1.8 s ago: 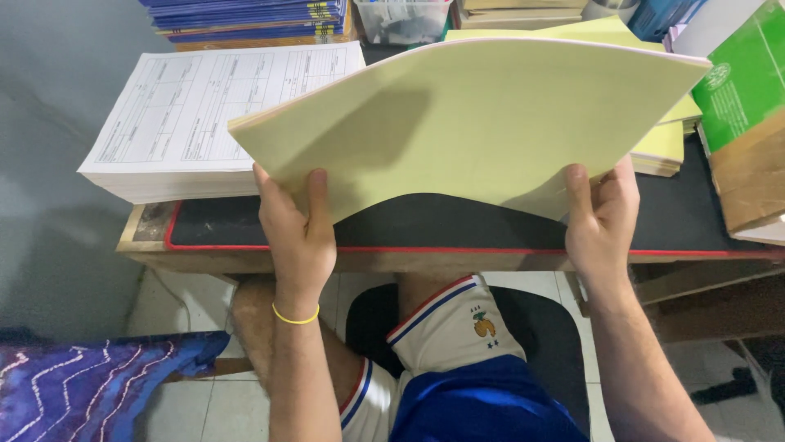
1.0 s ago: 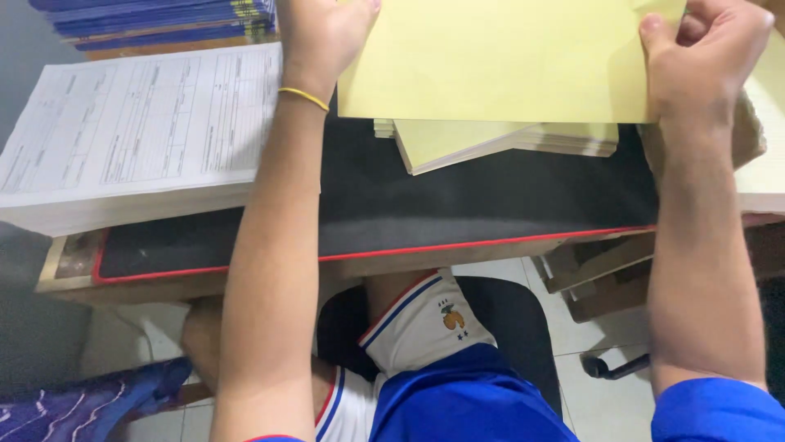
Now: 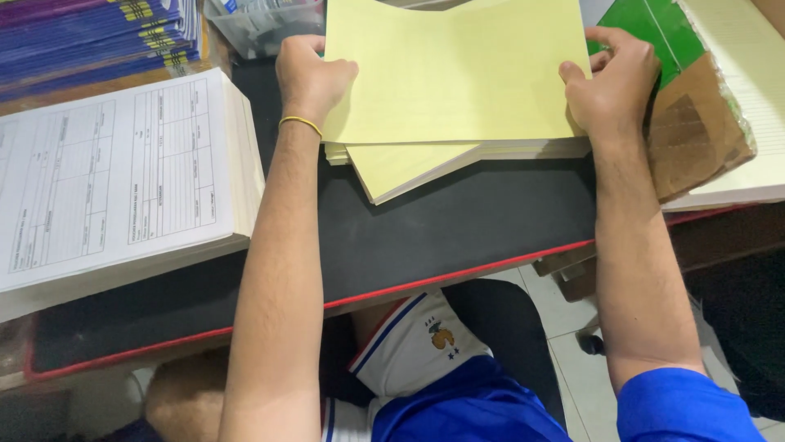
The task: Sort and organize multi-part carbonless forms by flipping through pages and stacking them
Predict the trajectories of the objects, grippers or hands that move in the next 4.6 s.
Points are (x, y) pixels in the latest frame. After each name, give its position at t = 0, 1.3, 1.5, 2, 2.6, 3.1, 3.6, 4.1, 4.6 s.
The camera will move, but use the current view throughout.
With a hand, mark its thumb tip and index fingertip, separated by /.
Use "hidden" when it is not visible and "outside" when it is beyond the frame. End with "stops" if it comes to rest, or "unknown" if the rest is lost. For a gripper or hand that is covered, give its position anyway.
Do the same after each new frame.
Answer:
left hand: (348, 68)/(348, 62) (356, 71)/(348, 57) (353, 74)/(347, 59) (353, 73)/(345, 63) (347, 75)/(340, 79) (345, 73)/(325, 82) (342, 74)/(306, 67) (395, 156)/(398, 141) (290, 214)/(303, 196)
right hand: (569, 64)/(586, 32) (585, 144)/(586, 116) (583, 145)/(581, 119) (565, 146)/(555, 108) (452, 52)/(438, 34) (423, 63)/(421, 59) (422, 65)/(421, 60) (415, 70)/(418, 62) (413, 77)/(420, 63)

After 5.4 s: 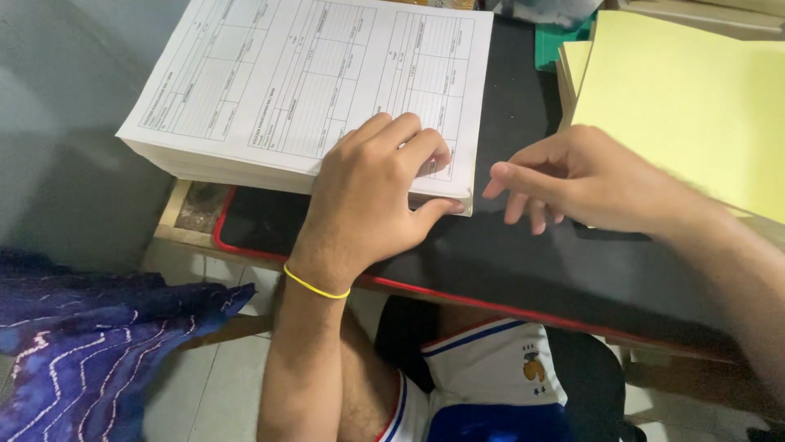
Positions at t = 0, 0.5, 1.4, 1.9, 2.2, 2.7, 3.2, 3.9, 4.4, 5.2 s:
left hand: (459, 205)/(432, 172) (450, 134)/(419, 134) (435, 126)/(408, 138) (435, 127)/(409, 137) (435, 127)/(409, 137) (437, 125)/(413, 134) (466, 185)/(436, 146) (426, 144)/(420, 157) (481, 189)/(435, 122) (458, 171)/(447, 81)
right hand: (494, 176)/(487, 206) (490, 174)/(475, 191) (460, 196)/(490, 155) (455, 180)/(482, 160) (460, 182)/(489, 150) (473, 153)/(466, 153) (485, 153)/(453, 160) (464, 117)/(421, 105) (474, 158)/(450, 107) (481, 175)/(457, 100)

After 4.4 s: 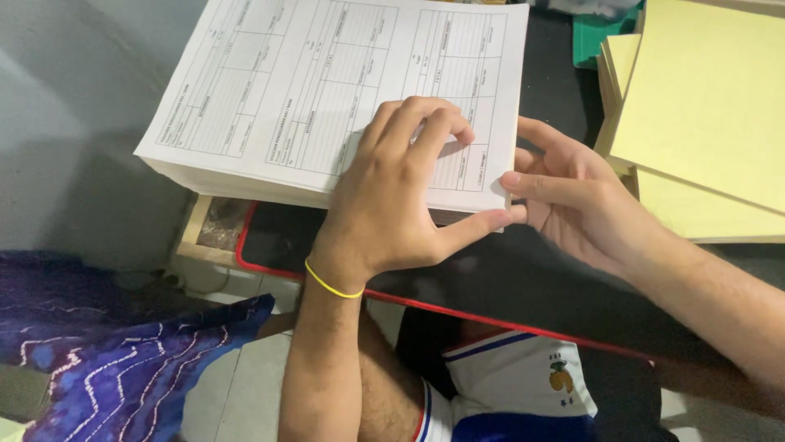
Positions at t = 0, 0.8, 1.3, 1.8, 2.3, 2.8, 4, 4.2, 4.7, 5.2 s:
left hand: (516, 221)/(464, 147) (488, 192)/(475, 95) (389, 120)/(368, 61) (480, 192)/(441, 93) (420, 160)/(436, 82) (469, 181)/(466, 116) (449, 164)/(466, 113) (394, 183)/(443, 89) (411, 170)/(443, 89) (459, 189)/(453, 92)
right hand: (507, 183)/(478, 122) (515, 202)/(486, 115) (509, 200)/(483, 118) stops

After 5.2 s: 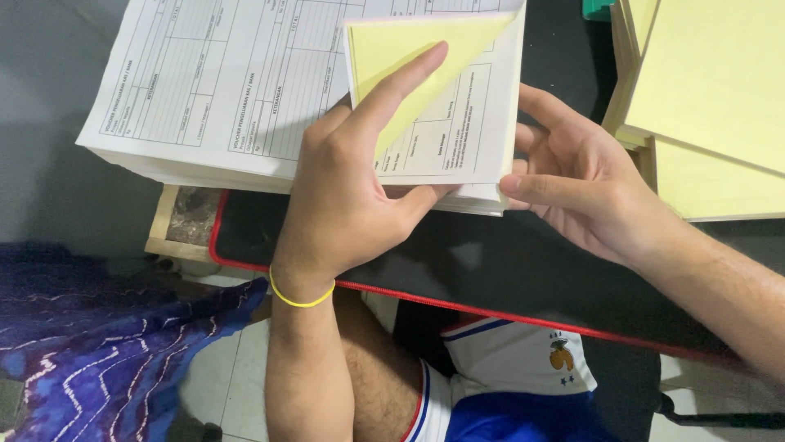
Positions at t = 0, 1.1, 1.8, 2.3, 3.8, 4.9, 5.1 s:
left hand: (451, 175)/(438, 55) (432, 131)/(434, 46) (456, 177)/(429, 41) (441, 158)/(428, 40) (431, 150)/(444, 51) (444, 147)/(451, 72) (443, 140)/(447, 70)
right hand: (507, 187)/(480, 86) (498, 136)/(474, 144) (491, 141)/(500, 169) (498, 147)/(490, 158) (491, 165)/(504, 50) (489, 154)/(522, 83) (489, 148)/(477, 122)

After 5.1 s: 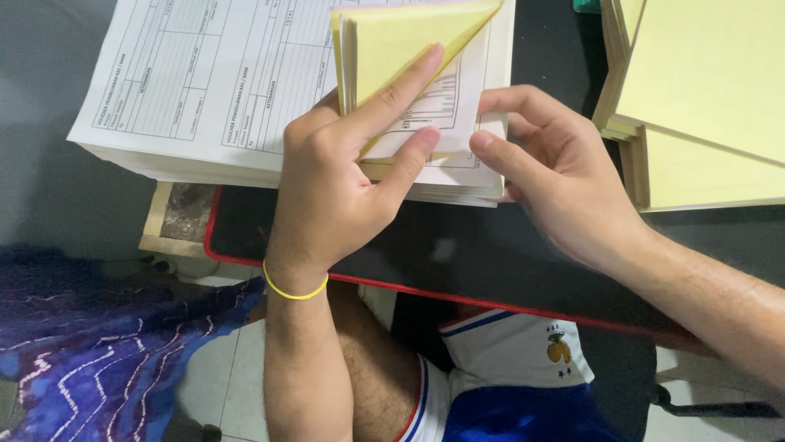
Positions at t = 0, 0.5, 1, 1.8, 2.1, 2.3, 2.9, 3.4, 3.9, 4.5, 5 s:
multi-part forms bundle, white top sheet: (297, 49) (298, 50) (296, 50) (294, 56) (293, 56) (296, 55) (294, 57) (297, 57) (293, 58) (296, 54) (410, 230)
left hand: (432, 130)/(435, 59) (450, 157)/(432, 60) (380, 102)/(377, 21) (416, 146)/(433, 64) (398, 114)/(424, 56) (370, 170)/(416, 48) (433, 143)/(424, 63) (420, 124)/(428, 66) (460, 163)/(419, 62) (417, 119)/(414, 49) (583, 366)/(594, 371)
right hand: (479, 139)/(467, 113) (473, 147)/(473, 150) (489, 144)/(480, 75) (480, 147)/(505, 67) (482, 143)/(498, 95) (492, 152)/(500, 93) (485, 150)/(507, 82) (488, 140)/(487, 113) (481, 132)/(487, 149) (526, 127)/(473, 93) (737, 217)/(572, 190)

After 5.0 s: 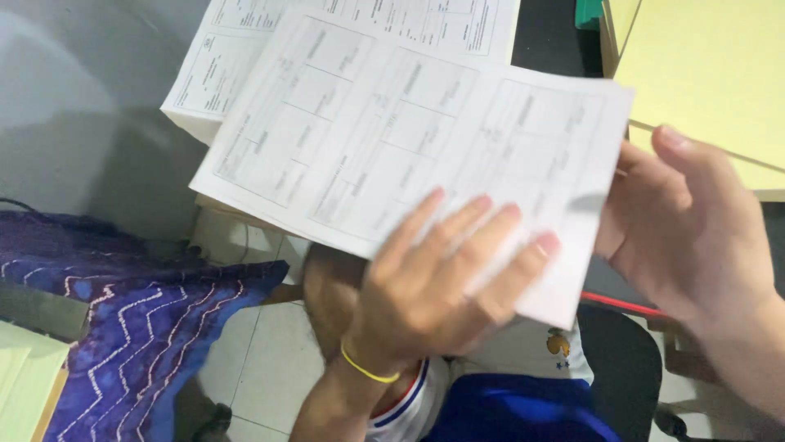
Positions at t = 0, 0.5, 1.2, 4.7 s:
multi-part forms bundle, white top sheet: (411, 157) (517, 258) (645, 192) outside
left hand: (535, 265)/(528, 239) (357, 305)/(308, 272) (448, 284)/(408, 251) outside
right hand: (644, 143)/(542, 144) (662, 260)/(646, 224) outside (535, 364)/(500, 341)

